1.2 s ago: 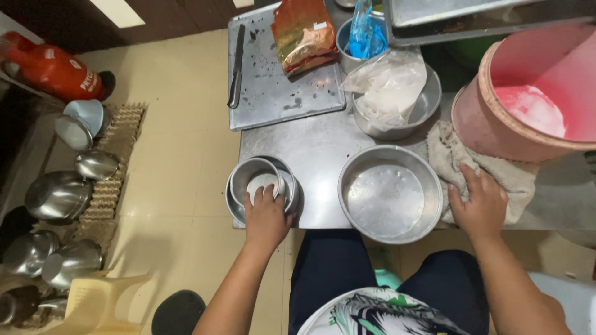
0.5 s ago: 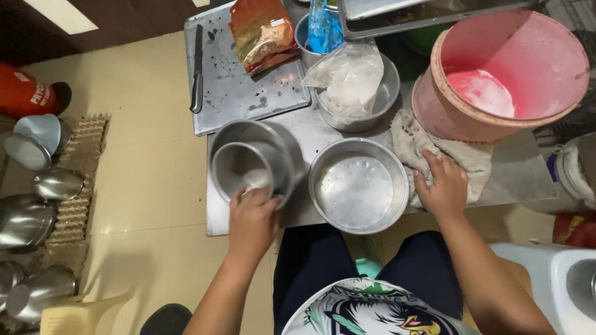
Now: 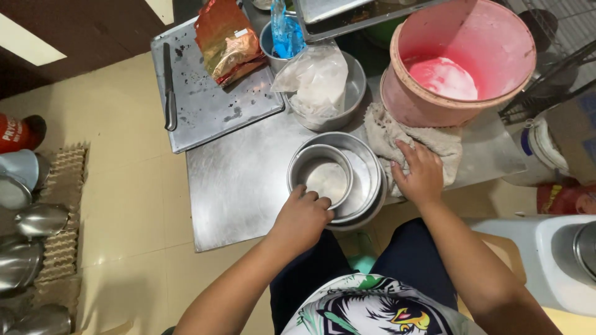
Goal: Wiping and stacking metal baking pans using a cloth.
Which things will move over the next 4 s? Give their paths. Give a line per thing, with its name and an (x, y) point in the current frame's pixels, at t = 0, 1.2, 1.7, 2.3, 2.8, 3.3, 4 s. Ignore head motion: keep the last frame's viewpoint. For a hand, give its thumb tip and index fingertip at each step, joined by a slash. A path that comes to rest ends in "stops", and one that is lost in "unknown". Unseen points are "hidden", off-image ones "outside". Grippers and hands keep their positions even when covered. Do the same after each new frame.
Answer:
left hand: (319, 218)/(323, 220) (348, 231)/(331, 221) (337, 220)/(327, 209) (334, 218)/(323, 199) (328, 210)/(318, 186) (317, 206)/(309, 179) (323, 206)/(304, 172)
right hand: (394, 163)/(398, 141) (394, 164)/(401, 142) (394, 164)/(401, 141) (394, 164)/(401, 142) (393, 165)/(400, 143) (391, 166)/(398, 143) (379, 217)/(383, 189)

